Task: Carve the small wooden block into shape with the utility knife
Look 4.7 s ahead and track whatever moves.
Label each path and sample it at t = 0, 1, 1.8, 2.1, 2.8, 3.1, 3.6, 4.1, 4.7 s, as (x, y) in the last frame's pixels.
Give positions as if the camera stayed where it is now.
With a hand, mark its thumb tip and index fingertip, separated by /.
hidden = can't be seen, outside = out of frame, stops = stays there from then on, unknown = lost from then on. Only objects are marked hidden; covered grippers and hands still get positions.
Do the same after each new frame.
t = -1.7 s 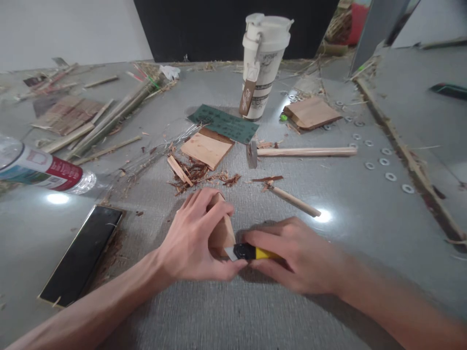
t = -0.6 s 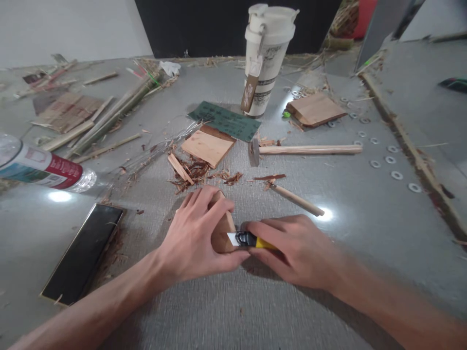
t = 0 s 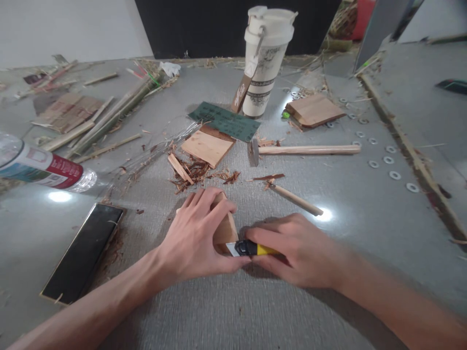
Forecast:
right hand: (252, 259)/(255, 254) (249, 257)/(252, 249) (249, 254)/(254, 245) (250, 251)/(254, 243) (251, 258)/(259, 250) (250, 255)/(259, 248) stops

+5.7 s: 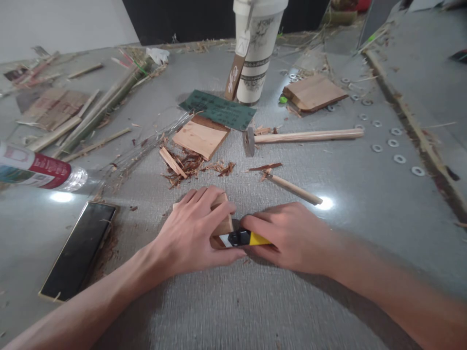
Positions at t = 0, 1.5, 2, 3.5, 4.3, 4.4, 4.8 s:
yellow and black utility knife: (250, 238) (249, 238) (250, 238) (257, 242) (254, 256) stops
left hand: (239, 247)/(231, 215) (242, 248)/(231, 215) (242, 249)/(231, 216) (246, 267)/(228, 210) (238, 271)/(229, 211) (239, 278)/(230, 211) (240, 270)/(230, 212)
right hand: (248, 246)/(254, 237) (248, 244)/(254, 235) (248, 244)/(255, 237) (249, 244)/(251, 235) (244, 260)/(250, 249) stops

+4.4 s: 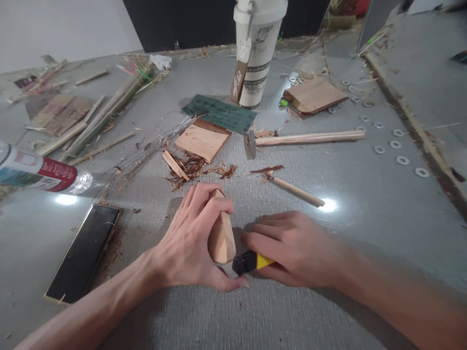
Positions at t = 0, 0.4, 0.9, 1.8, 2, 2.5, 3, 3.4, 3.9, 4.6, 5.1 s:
small wooden block: (220, 231) (221, 230) (223, 226) (214, 223) (214, 223) (214, 222) (212, 218) (210, 214) (208, 212) (207, 219) (215, 220)
yellow and black utility knife: (257, 261) (256, 260) (258, 252) (253, 253) (254, 253) (251, 253) (252, 246) (252, 240) (253, 238) (257, 236) (252, 246)
left hand: (242, 281)/(232, 214) (243, 273)/(232, 215) (245, 273)/(231, 209) (246, 266)/(222, 203) (247, 269)/(223, 203) (249, 267)/(225, 202) (246, 253)/(221, 203) (246, 246)/(222, 199) (249, 244)/(219, 198) (237, 233)/(217, 209) (246, 254)/(221, 205)
right hand: (245, 264)/(253, 254) (245, 264)/(252, 254) (247, 258)/(254, 250) (241, 256)/(250, 247) (238, 262)/(250, 247) (245, 264)/(242, 245) (246, 256)/(244, 241) (246, 248)/(247, 239) (248, 245)/(246, 236) (250, 242)/(246, 231) (251, 251)/(255, 252)

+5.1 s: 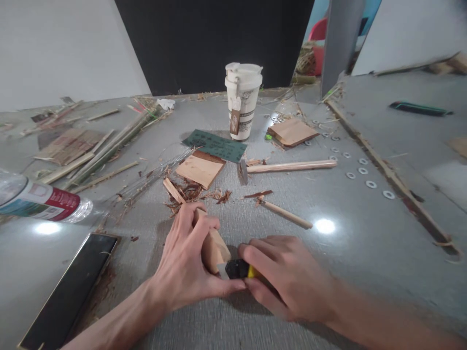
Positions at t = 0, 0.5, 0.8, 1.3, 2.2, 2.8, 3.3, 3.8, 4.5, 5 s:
yellow and black utility knife: (248, 270) (249, 273) (250, 273) (249, 265) (246, 259) stops
left hand: (243, 281)/(218, 229) (241, 282)/(219, 229) (244, 284)/(224, 231) (237, 272)/(224, 232) (235, 264)/(225, 239) (236, 266)/(226, 239) stops
right hand: (247, 276)/(251, 277) (252, 279)/(252, 279) (254, 277)/(254, 280) (250, 274)/(252, 273) (248, 266)/(248, 261) (250, 265)/(250, 262) (247, 267)/(248, 262) stops

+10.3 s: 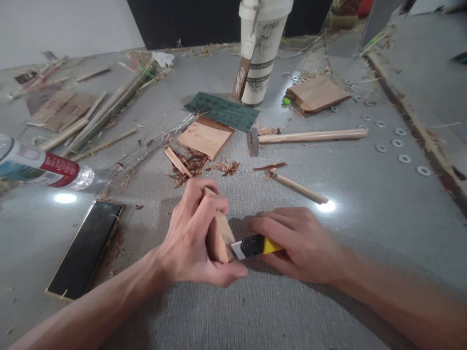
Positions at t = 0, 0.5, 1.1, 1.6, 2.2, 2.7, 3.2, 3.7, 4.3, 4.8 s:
small wooden block: (218, 229) (222, 230) (225, 229) stops
yellow and black utility knife: (263, 245) (261, 249) (259, 258) (263, 248) (263, 251) (263, 250) stops
left hand: (253, 270)/(227, 213) (252, 266)/(231, 212) (253, 269)/(234, 211) (252, 268)/(234, 210) (252, 268)/(235, 213) (253, 270)/(235, 213) (254, 264)/(238, 212) (251, 259)/(243, 213) (251, 263)/(239, 215) (251, 262)/(241, 219)
right hand: (256, 243)/(252, 238) (253, 249)/(252, 244) (250, 257)/(253, 251) (253, 244)/(256, 237) stops

